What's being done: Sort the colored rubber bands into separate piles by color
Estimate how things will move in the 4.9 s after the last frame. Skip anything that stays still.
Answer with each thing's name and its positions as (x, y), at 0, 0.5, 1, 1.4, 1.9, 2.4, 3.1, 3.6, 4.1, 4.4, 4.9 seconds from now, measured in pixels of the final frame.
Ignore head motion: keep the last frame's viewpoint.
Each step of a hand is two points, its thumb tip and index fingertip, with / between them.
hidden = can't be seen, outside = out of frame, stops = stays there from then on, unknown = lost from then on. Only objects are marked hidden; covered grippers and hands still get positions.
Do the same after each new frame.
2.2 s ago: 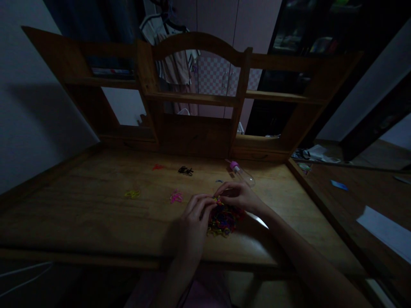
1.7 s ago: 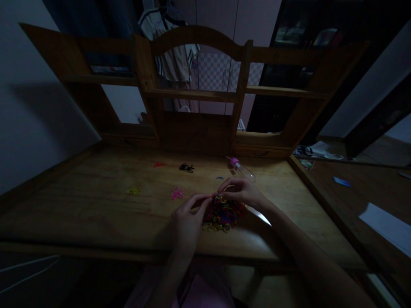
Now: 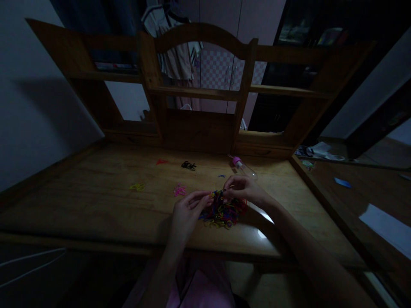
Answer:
yellow rubber band: hidden hidden (218, 200) (214, 200) (171, 189) (135, 186) (135, 188) (135, 188) hidden hidden hidden
pink rubber band: hidden hidden hidden hidden hidden (222, 195) (221, 198) (185, 192) (180, 191) hidden hidden
pink rubber band: hidden hidden hidden hidden hidden hidden hidden hidden (220, 199) (183, 190) (181, 191)
left hand: (211, 197)/(209, 194) (216, 202)/(213, 199) (218, 201)/(214, 199) (216, 204)/(213, 200) (171, 190)/(172, 187) (134, 189)/(134, 185) (221, 203)/(220, 198) (192, 190)/(193, 193) (221, 203)/(220, 201) (183, 191)/(180, 191) (176, 195)/(175, 192)
right hand: (226, 195)/(226, 191) (225, 200)/(224, 195) (225, 201)/(223, 199) (225, 200)/(223, 198) (225, 197)/(224, 195) (225, 197)/(223, 195) (224, 200)/(223, 197) (225, 200)/(223, 196) (225, 200)/(223, 196) (227, 189)/(222, 186) (234, 177)/(231, 182)

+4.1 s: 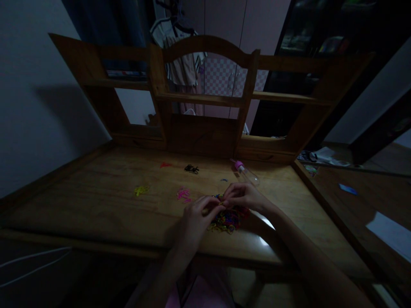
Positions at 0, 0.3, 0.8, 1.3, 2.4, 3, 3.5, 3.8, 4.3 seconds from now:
pink rubber band: (223, 203) (186, 193) (184, 194) hidden hidden hidden hidden hidden hidden
red rubber band: hidden hidden hidden hidden hidden (246, 207) (235, 203) (219, 200) (166, 163)
left hand: (223, 206)/(222, 205) (186, 194)/(183, 194) (179, 198)/(178, 195) (234, 221)/(235, 213) (224, 213)/(229, 210) (234, 215)/(237, 207) (233, 206)/(234, 206) (215, 196)/(216, 196) (167, 162)/(166, 160)
right hand: (227, 204)/(225, 200) (229, 193)/(225, 190) (237, 181)/(234, 186) (254, 208)/(249, 205) (252, 219)/(247, 217) (252, 211)/(249, 208) (237, 205)/(234, 205) (237, 201)/(231, 200) (249, 178)/(245, 182)

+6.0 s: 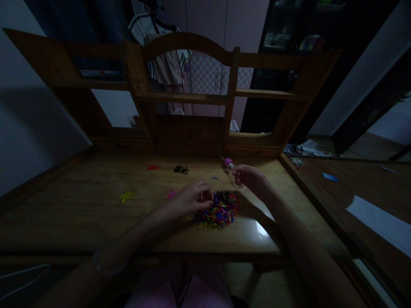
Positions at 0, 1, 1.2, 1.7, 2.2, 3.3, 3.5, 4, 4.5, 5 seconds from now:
black rubber band: hidden hidden hidden (218, 190) (220, 194) (182, 167) (182, 170) (182, 170) (182, 170) hidden
left hand: (213, 202)/(212, 202) (222, 193)/(226, 199) (223, 195)/(228, 200) (216, 192)/(220, 190) (216, 199)/(221, 197) (183, 167)/(183, 167) (179, 168)/(180, 166) (192, 173)/(193, 174) (202, 201)/(204, 197) (197, 203)/(201, 202)
right hand: (241, 169)/(236, 174) (240, 169)/(235, 174) (240, 168)/(235, 174) (239, 169)/(235, 175) (228, 198)/(223, 189) (228, 190)/(225, 185) (228, 190)/(224, 185) (229, 186)/(227, 187) (228, 187)/(227, 188) (230, 192)/(225, 190)

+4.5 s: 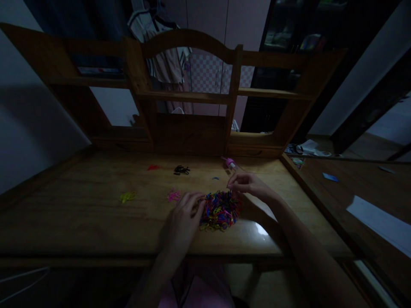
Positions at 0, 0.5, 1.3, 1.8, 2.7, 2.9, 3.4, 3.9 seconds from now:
black rubber band: hidden hidden (228, 191) (222, 194) (222, 187) (216, 183) (180, 170) (180, 170)
left hand: (204, 202)/(206, 198) (200, 204)/(203, 203) (202, 203)/(205, 202) (220, 197)/(221, 198) (190, 219)/(192, 219) (174, 230)/(178, 229) (173, 230)/(179, 231) (203, 209)/(208, 206)
right hand: (231, 188)/(229, 188) (232, 192)/(227, 191) (230, 194)/(228, 190) (224, 202)/(223, 192) (227, 189)/(221, 183) (219, 185)/(215, 181) (194, 159)/(194, 159) (235, 167)/(236, 177)

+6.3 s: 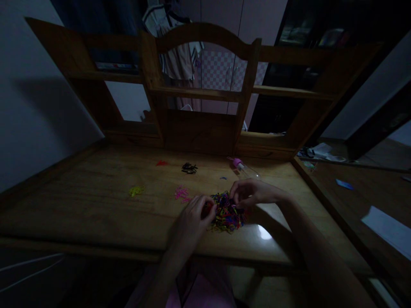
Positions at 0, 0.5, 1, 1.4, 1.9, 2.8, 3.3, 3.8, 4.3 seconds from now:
black rubber band: hidden hidden (217, 200) (222, 202) (191, 165) (191, 170) hidden hidden hidden
left hand: (213, 207)/(213, 206) (213, 206)/(216, 200) (213, 206)/(218, 202) (213, 208)/(222, 202) (191, 164)/(191, 164) (217, 201)/(218, 201) (219, 200)/(221, 197) (219, 195)/(221, 197) (224, 189)/(224, 189)
right hand: (240, 209)/(232, 200) (240, 210)/(234, 203) (239, 207)/(231, 205) (239, 206)/(233, 203) (238, 205)/(235, 197) (235, 192)/(234, 191) (236, 185)/(235, 187) stops

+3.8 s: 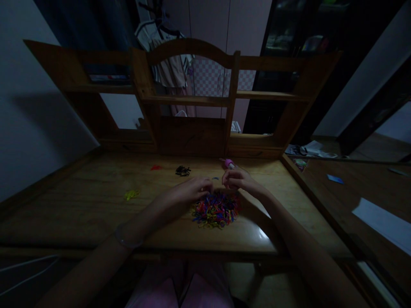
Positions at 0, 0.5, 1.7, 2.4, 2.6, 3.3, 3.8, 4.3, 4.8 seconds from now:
tangled heap of multicolored rubber bands: (216, 209) (216, 209) (216, 209) (216, 209) (218, 211) (219, 218) stops
blue rubber band: (211, 192) (213, 188) (214, 177) stops
left hand: (210, 194)/(212, 196) (213, 187)/(214, 188) (214, 170)/(214, 171) (210, 189)/(216, 191) (210, 199)/(221, 198) (199, 209)/(206, 204) (207, 233)/(203, 207) (206, 227)/(206, 219) (201, 218)/(202, 220)
right hand: (226, 182)/(225, 184) (224, 183)/(223, 184) (232, 168)/(230, 176) (243, 192)/(234, 190) (247, 193)/(234, 192) (229, 180)/(225, 177) (228, 174)/(225, 173) stops

